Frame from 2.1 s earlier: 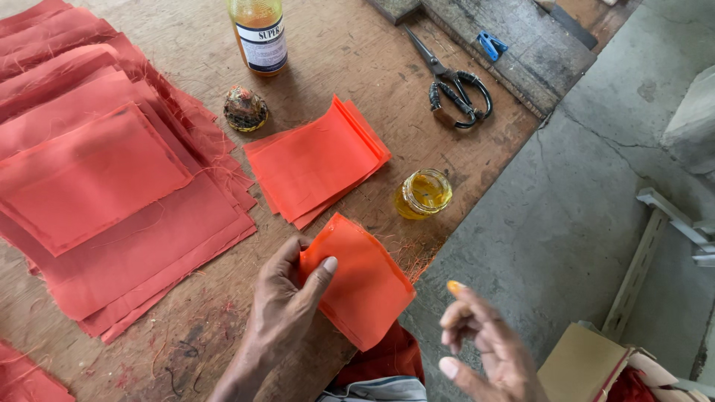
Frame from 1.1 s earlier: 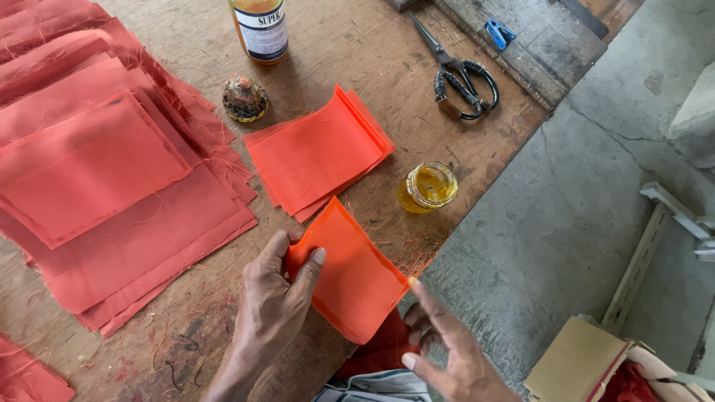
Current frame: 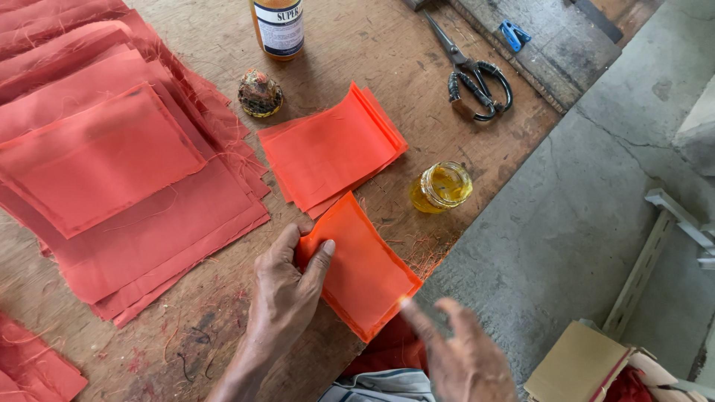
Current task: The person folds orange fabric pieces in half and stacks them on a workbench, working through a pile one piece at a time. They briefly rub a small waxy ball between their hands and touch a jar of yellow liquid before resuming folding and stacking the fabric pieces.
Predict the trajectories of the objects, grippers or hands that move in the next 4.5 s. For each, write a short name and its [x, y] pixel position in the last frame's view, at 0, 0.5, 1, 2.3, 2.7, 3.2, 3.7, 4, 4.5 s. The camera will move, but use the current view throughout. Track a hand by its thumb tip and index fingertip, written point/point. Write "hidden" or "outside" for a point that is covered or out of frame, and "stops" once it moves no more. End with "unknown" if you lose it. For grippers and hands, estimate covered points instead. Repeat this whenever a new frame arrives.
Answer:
small bright orange fabric piece: [360, 267] [361, 267] [362, 267] [370, 271] [367, 274] [369, 279] outside outside outside
left hand: [329, 244]/[322, 249] [330, 241]/[319, 247] [334, 246]/[314, 258] [337, 254]/[329, 255] [337, 257]/[336, 252] [345, 264]/[346, 255] outside/[422, 396] outside outside
right hand: [441, 345]/[400, 307] [408, 362]/[391, 336] [447, 232]/[437, 190] [425, 374]/[400, 316] [417, 363]/[396, 319] [450, 337]/[441, 295] unknown

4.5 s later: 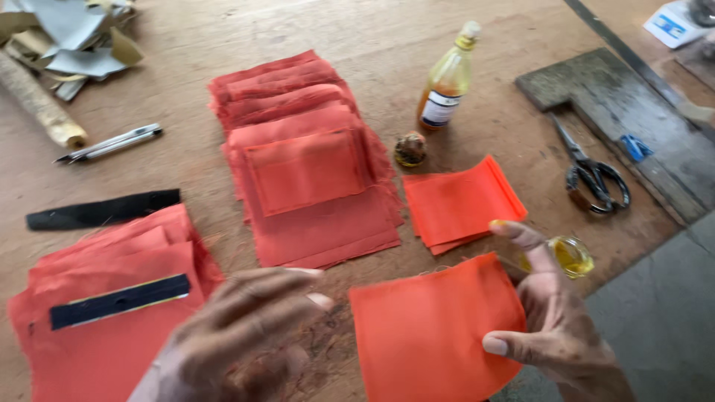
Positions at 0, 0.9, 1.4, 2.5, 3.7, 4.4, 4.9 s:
small bright orange fabric piece: [436, 333] [408, 331] [447, 334] [404, 339] [318, 343] [319, 339] [320, 334]
red fabric panel with black zipper: [112, 346] [96, 347] [299, 349] [339, 356] stops
left hand: [299, 357]/[312, 309] [79, 340]/[86, 332] [319, 339]/[315, 340] [298, 326]/[350, 335] [274, 365]/[263, 324] [274, 361]/[268, 317] [281, 358]/[271, 316]
right hand: [488, 343]/[491, 228] [414, 344]/[445, 248] [453, 355]/[490, 260] [433, 357]/[450, 266] [344, 342]/[358, 280] [362, 332]/[381, 266] [381, 320]/[389, 278]

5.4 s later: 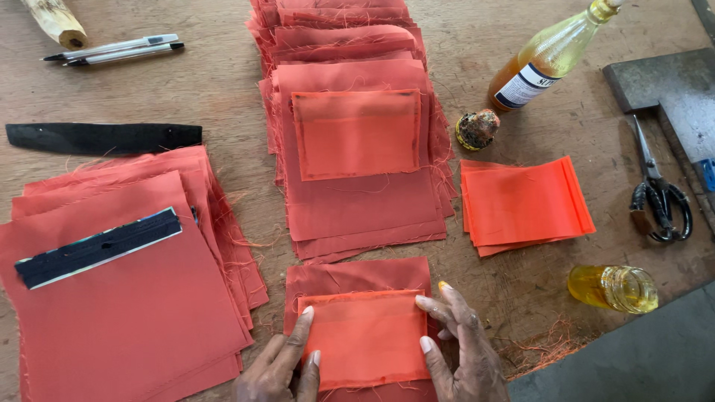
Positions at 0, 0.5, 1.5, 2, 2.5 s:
left hand: [311, 354]/[306, 304] [309, 355]/[304, 304] [306, 353]/[305, 310] [275, 360]/[306, 311] [296, 370]/[307, 314]
right hand: [429, 339]/[451, 286] [427, 339]/[448, 285] [438, 337]/[443, 281] [428, 370]/[434, 276] [429, 372]/[433, 278]

